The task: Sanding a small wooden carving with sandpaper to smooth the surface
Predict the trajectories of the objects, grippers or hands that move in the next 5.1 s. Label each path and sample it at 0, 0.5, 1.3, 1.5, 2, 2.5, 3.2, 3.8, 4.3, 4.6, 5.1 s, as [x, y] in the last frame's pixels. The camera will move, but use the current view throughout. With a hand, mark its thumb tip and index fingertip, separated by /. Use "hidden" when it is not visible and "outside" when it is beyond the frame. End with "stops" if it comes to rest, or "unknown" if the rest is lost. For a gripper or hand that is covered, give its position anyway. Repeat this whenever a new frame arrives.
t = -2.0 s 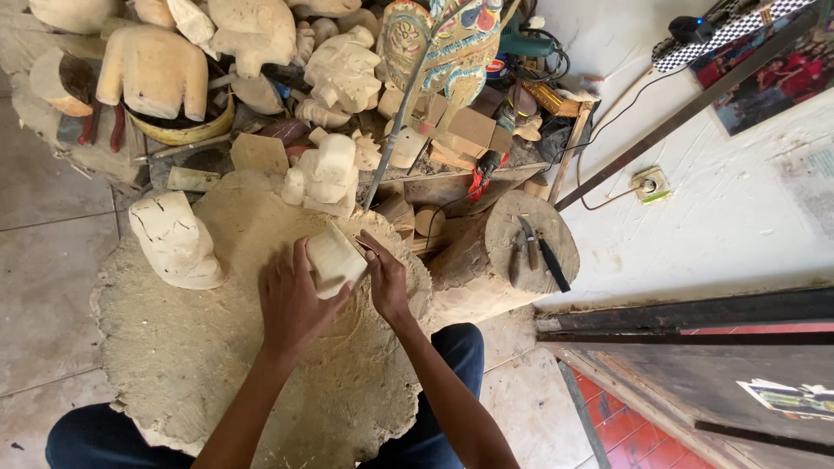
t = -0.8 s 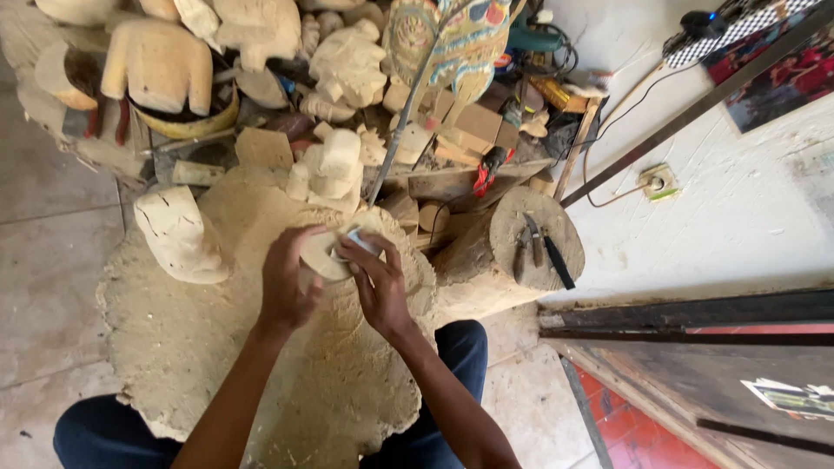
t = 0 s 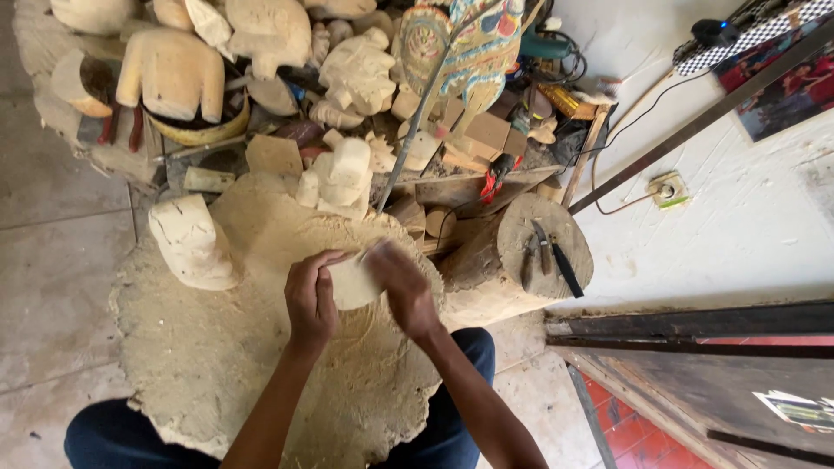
small pale wooden carving with a flat oval face: [352, 280] [347, 278] [362, 250] [361, 254] [346, 267] [360, 245] [343, 264] [349, 252] [349, 246] [347, 244] [356, 254]
small folded blue-grey sandpaper: [375, 250] [362, 257] [334, 268] [331, 276] [371, 238] [344, 262] [367, 235] [350, 248] [346, 249] [341, 262] [344, 261]
left hand: [321, 269]/[341, 251] [320, 264]/[334, 245] [321, 257]/[333, 224] [322, 251]/[336, 218] [319, 254]/[331, 221] [324, 247]/[338, 219] [320, 259]/[330, 232] [318, 259]/[321, 229] [318, 252]/[319, 223] [311, 250]/[307, 214] [322, 264]/[320, 227]
right hand: [372, 268]/[359, 261] [353, 279]/[349, 262] [345, 278]/[329, 272] [334, 298]/[320, 292] [375, 255]/[366, 242] [355, 278]/[339, 266] [344, 287]/[329, 277] [352, 271]/[337, 262] [352, 274]/[337, 261] [350, 288]/[330, 280] [349, 288]/[335, 281]

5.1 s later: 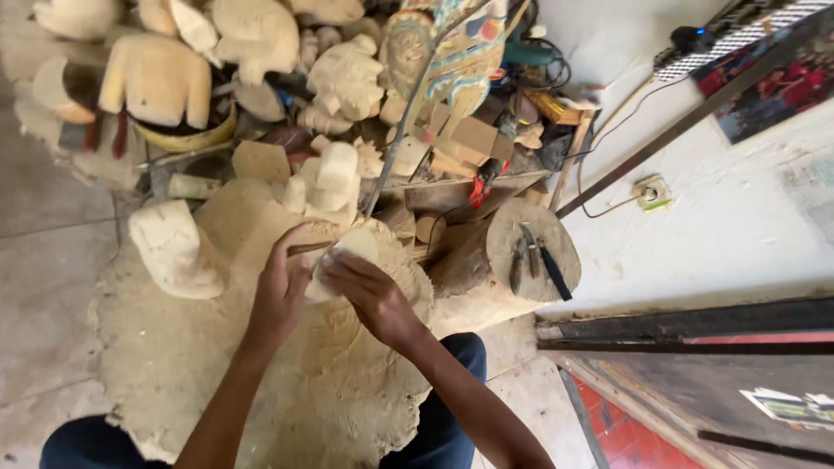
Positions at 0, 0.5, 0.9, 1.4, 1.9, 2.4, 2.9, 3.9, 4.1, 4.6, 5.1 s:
small pale wooden carving with a flat oval face: [341, 253] [331, 252] [322, 267] [318, 258] [325, 256] [328, 260] [317, 257] [324, 248] [319, 256] stops
small folded blue-grey sandpaper: [330, 259] [328, 270] [350, 245] [361, 251] [351, 264] [340, 278] [321, 289] [316, 256] [329, 246] [343, 234] [335, 233]
left hand: [307, 263]/[305, 226] [296, 261]/[292, 224] [295, 257]/[288, 218] [300, 249]/[263, 209] [372, 298]/[299, 225] [357, 315]/[306, 238] [324, 303]/[287, 240] [317, 288]/[295, 216] [322, 289]/[297, 212] stops
right hand: [335, 287]/[321, 280] [341, 290]/[319, 282] [361, 267]/[343, 260] [366, 267]/[351, 258] [368, 278]/[355, 269] [355, 285]/[340, 278] [336, 294]/[320, 288] [326, 277]/[304, 269] [330, 257]/[311, 246] [352, 251]/[334, 236] [351, 242]/[334, 232]

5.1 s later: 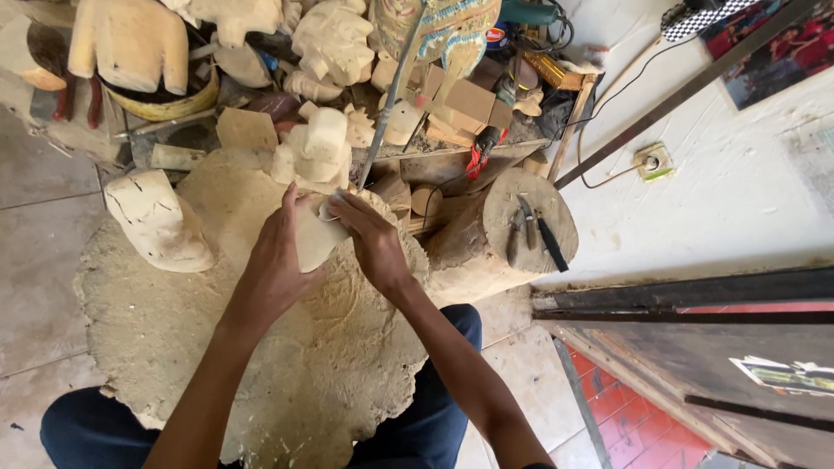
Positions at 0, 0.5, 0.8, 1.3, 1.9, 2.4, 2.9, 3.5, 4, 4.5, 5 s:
small folded blue-grey sandpaper: [328, 210] [334, 217] [343, 216] [319, 232] [333, 216] [299, 249] [331, 212] [324, 228] [342, 222] [330, 213] [349, 216]
left hand: [321, 269]/[293, 184] [313, 269]/[278, 183] [322, 274]/[295, 187] [328, 275]/[282, 193] [327, 280]/[279, 192] [322, 278]/[256, 194] [323, 270]/[262, 191] [334, 264]/[269, 187] [334, 269]/[279, 188] [334, 269]/[268, 192] [328, 264]/[252, 185]
right hand: [346, 219]/[328, 209] [338, 228]/[320, 217] [352, 229]/[340, 222] [301, 275]/[292, 263] [342, 229]/[333, 213] [307, 275]/[291, 262] [340, 229]/[329, 212] [329, 248]/[312, 235] [352, 239]/[336, 228] [342, 229]/[328, 219] [360, 230]/[343, 220]

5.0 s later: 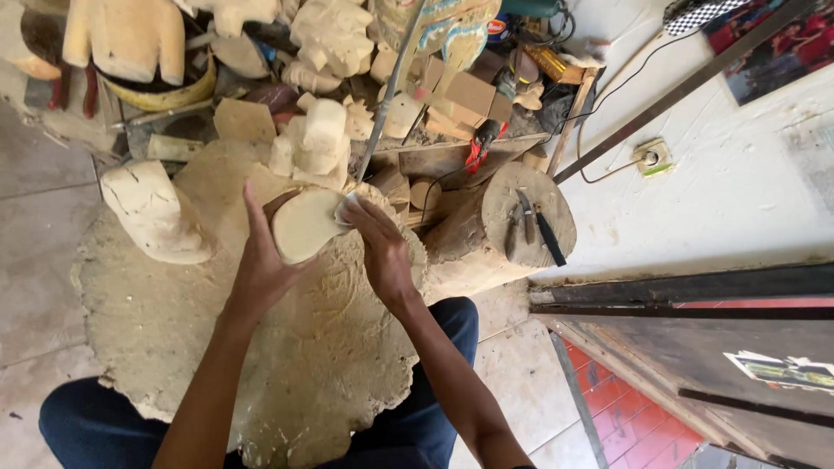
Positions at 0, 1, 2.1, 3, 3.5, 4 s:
small pale wooden carving with a flat oval face: [308, 224] [309, 224] [321, 224] [311, 233] [311, 231] [327, 221]
small folded blue-grey sandpaper: [347, 208] [327, 219] hidden [331, 215] [324, 217] [304, 236]
left hand: [326, 257]/[249, 176] [323, 260]/[264, 180] [325, 262]/[271, 177] [328, 266]/[279, 182] stops
right hand: [358, 223]/[341, 212] [341, 231]/[321, 221] [369, 207]/[347, 200] [331, 232]/[320, 220] [327, 238]/[314, 226] [313, 257]/[293, 246]

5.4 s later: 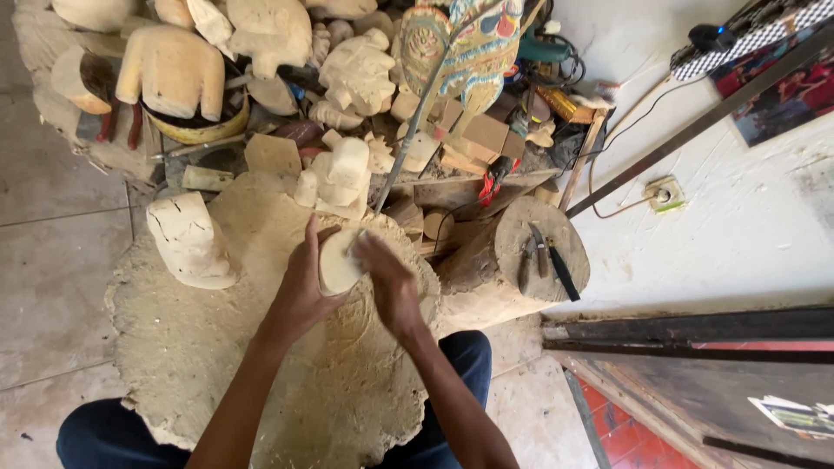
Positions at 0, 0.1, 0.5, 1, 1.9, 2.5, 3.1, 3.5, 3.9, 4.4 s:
small pale wooden carving with a flat oval face: [340, 261] [352, 250] [340, 256] [352, 248] [341, 248] [348, 244] [329, 253] [332, 247] [335, 258] [349, 258]
small folded blue-grey sandpaper: [360, 244] [334, 268] [345, 252] [323, 259] [334, 255] [316, 257] [349, 247] [339, 252] [372, 249] [378, 257]
left hand: [349, 295]/[315, 215] [352, 290]/[312, 214] [347, 290]/[330, 229] [349, 290]/[327, 237] [344, 288]/[324, 227] [346, 286]/[322, 227] [341, 284]/[316, 221] [338, 280]/[315, 220] [342, 291]/[318, 232] [353, 293]/[343, 232]
right hand: [363, 262]/[352, 251] [338, 292]/[325, 281] [349, 270]/[341, 259] [329, 281]/[315, 267] [339, 277]/[324, 266] [325, 276]/[309, 265] [367, 257]/[354, 244] [344, 278]/[327, 269] [382, 254]/[370, 240] [388, 266]/[376, 254]

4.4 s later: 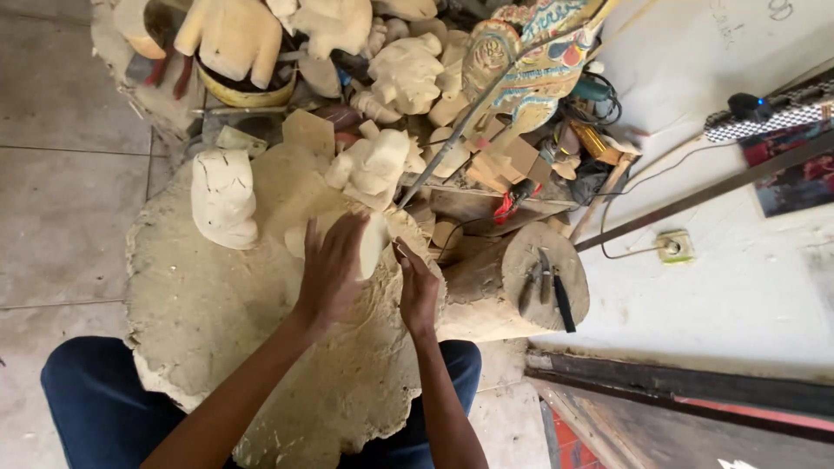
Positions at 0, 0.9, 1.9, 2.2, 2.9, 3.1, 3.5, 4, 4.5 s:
small pale wooden carving with a flat oval face: [367, 245] [357, 259] [344, 262] [345, 261] [350, 266] [348, 255] [346, 268] stops
small folded blue-grey sandpaper: [396, 248] [384, 258] hidden hidden hidden hidden hidden hidden [375, 262]
left hand: [364, 280]/[368, 218] [356, 300]/[353, 230] [349, 299]/[334, 237] [356, 305]/[333, 238] [360, 303]/[335, 240] [358, 304]/[333, 239] [356, 307]/[333, 242] [357, 305]/[328, 236] [355, 307]/[328, 235]
right hand: [405, 258]/[395, 245] [387, 272]/[378, 259] [354, 269]/[345, 252] [355, 276]/[351, 258] [357, 268]/[347, 257] [355, 268]/[345, 258] [358, 263]/[353, 250] [364, 255]/[356, 242] [378, 279]/[369, 265]

